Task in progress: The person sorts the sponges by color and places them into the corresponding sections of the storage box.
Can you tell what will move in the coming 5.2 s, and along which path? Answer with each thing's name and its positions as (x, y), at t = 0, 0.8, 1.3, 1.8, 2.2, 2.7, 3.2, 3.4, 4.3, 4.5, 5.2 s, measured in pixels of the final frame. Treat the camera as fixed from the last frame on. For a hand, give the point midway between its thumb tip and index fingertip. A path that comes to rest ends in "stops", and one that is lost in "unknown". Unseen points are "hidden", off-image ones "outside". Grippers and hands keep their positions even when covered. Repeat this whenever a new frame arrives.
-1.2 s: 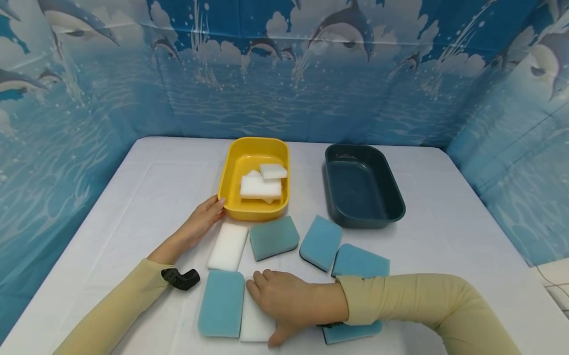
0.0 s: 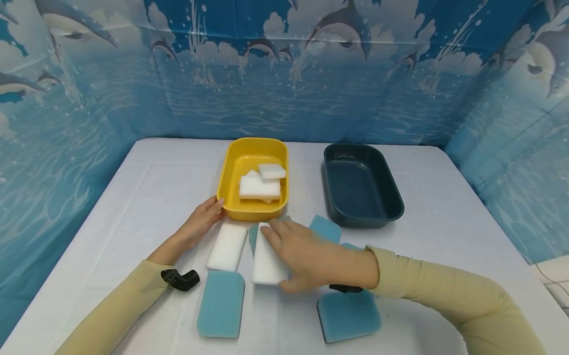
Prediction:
white rectangular sponge: (269, 255) (271, 199) (266, 189) (267, 180) (262, 188) stops
white foam sponge: (272, 171) (272, 171) (270, 165) (267, 156) (264, 160) stops
white rectangular sponge: (260, 187) (260, 187) (251, 181) (249, 171) (248, 176) stops
right hand: (277, 256) (280, 200) (275, 187) (275, 180) (275, 178) (288, 174) (296, 176) (296, 181) (286, 191) stops

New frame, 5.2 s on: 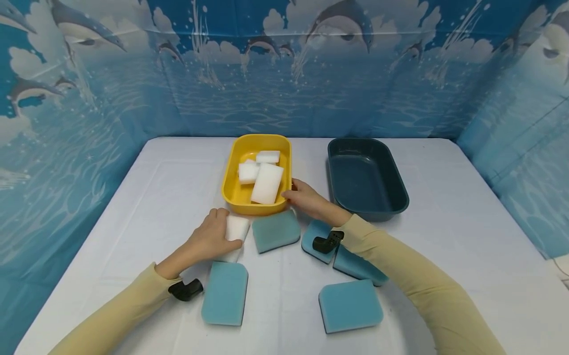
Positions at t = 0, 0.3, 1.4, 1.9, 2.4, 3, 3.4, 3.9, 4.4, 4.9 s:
white rectangular sponge: (233, 238) (230, 236) (234, 210) (248, 188) (256, 182) (257, 174) (257, 177) (256, 178) stops
white foam sponge: (268, 157) (268, 157) (268, 157) (268, 157) (268, 157) (268, 140) stops
white rectangular sponge: (251, 172) (251, 172) (251, 172) (251, 172) (251, 165) (251, 156) stops
left hand: (242, 227) (239, 225) (245, 203) (258, 183) (266, 179) (266, 172) (265, 174) (268, 176) (274, 192) (267, 231)
right hand: (291, 188) (291, 189) (289, 189) (289, 189) (290, 188) (290, 189) (290, 188) (291, 186) (304, 180) (331, 191)

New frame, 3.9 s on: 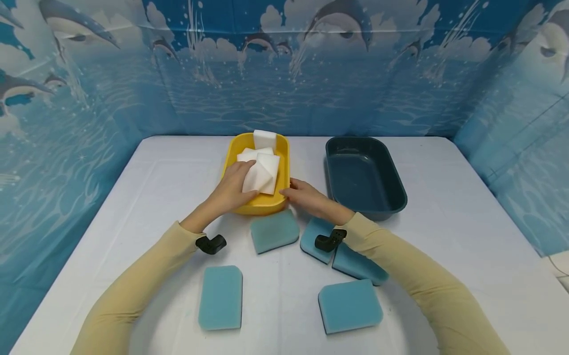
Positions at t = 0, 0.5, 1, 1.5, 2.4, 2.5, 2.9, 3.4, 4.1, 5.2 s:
blue scouring sponge: (220, 297) (220, 297) (220, 297) (220, 297) (220, 297) (220, 297) (227, 297) (226, 297) (249, 271) (308, 211)
left hand: (266, 176) (273, 192) (266, 232) (258, 260) (254, 290) (254, 290) (254, 296) (248, 296) (271, 270) (327, 211)
right hand: (289, 186) (303, 180) (331, 191) (381, 188) (422, 193) (420, 193) (408, 194) (401, 195) stops

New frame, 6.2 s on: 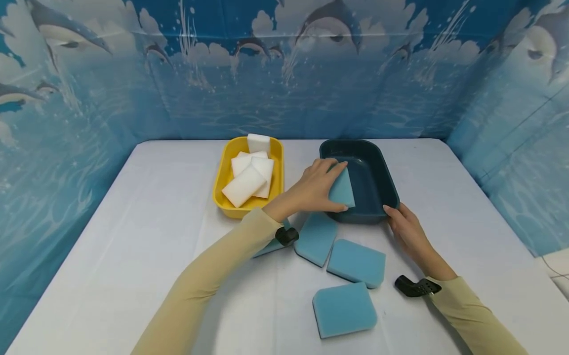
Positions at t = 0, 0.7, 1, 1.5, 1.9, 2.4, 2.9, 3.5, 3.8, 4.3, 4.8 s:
gray-green scouring sponge: (270, 245) (270, 245) (270, 245) (270, 245) (270, 245) (270, 245) (270, 245) (270, 245) (270, 245) (258, 236) (263, 238)
left hand: (356, 185) (363, 179) (363, 178) (353, 182) (342, 187) (319, 201) (298, 222) (264, 238) (265, 239) (269, 236) (271, 236)

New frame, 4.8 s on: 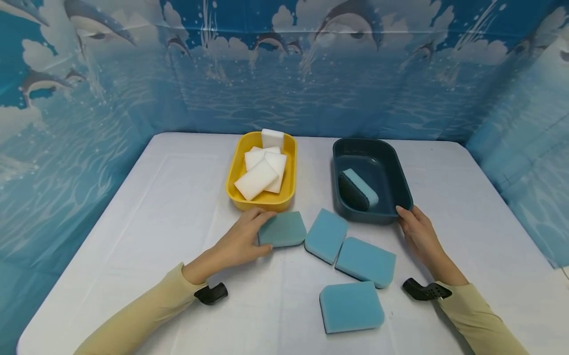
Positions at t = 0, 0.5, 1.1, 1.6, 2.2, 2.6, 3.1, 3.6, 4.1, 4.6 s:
gray-green scouring sponge: (282, 229) (290, 220) (342, 200) (361, 188) (369, 172) (368, 173) (368, 167) stops
left hand: (282, 231) (290, 223) (341, 201) (360, 190) (369, 175) (368, 176) (367, 171) (370, 168) (363, 170) (351, 180)

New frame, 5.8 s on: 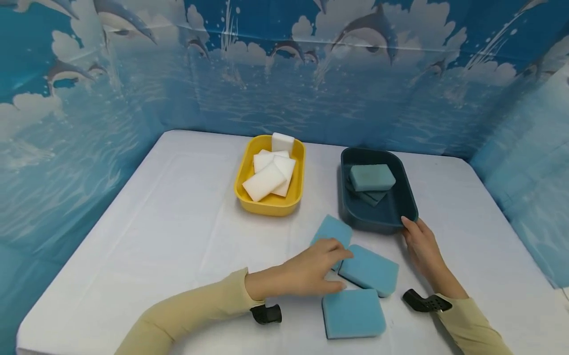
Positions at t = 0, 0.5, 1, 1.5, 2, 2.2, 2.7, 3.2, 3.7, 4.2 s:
blue scouring sponge: (354, 314) (354, 314) (355, 315) (356, 315) (357, 319) (359, 318) (362, 314) (366, 271) (366, 227) (372, 208)
left hand: (358, 271) (357, 312) (358, 324) (358, 321) (361, 321) (362, 321) (366, 315) (368, 274) (367, 232) (375, 209)

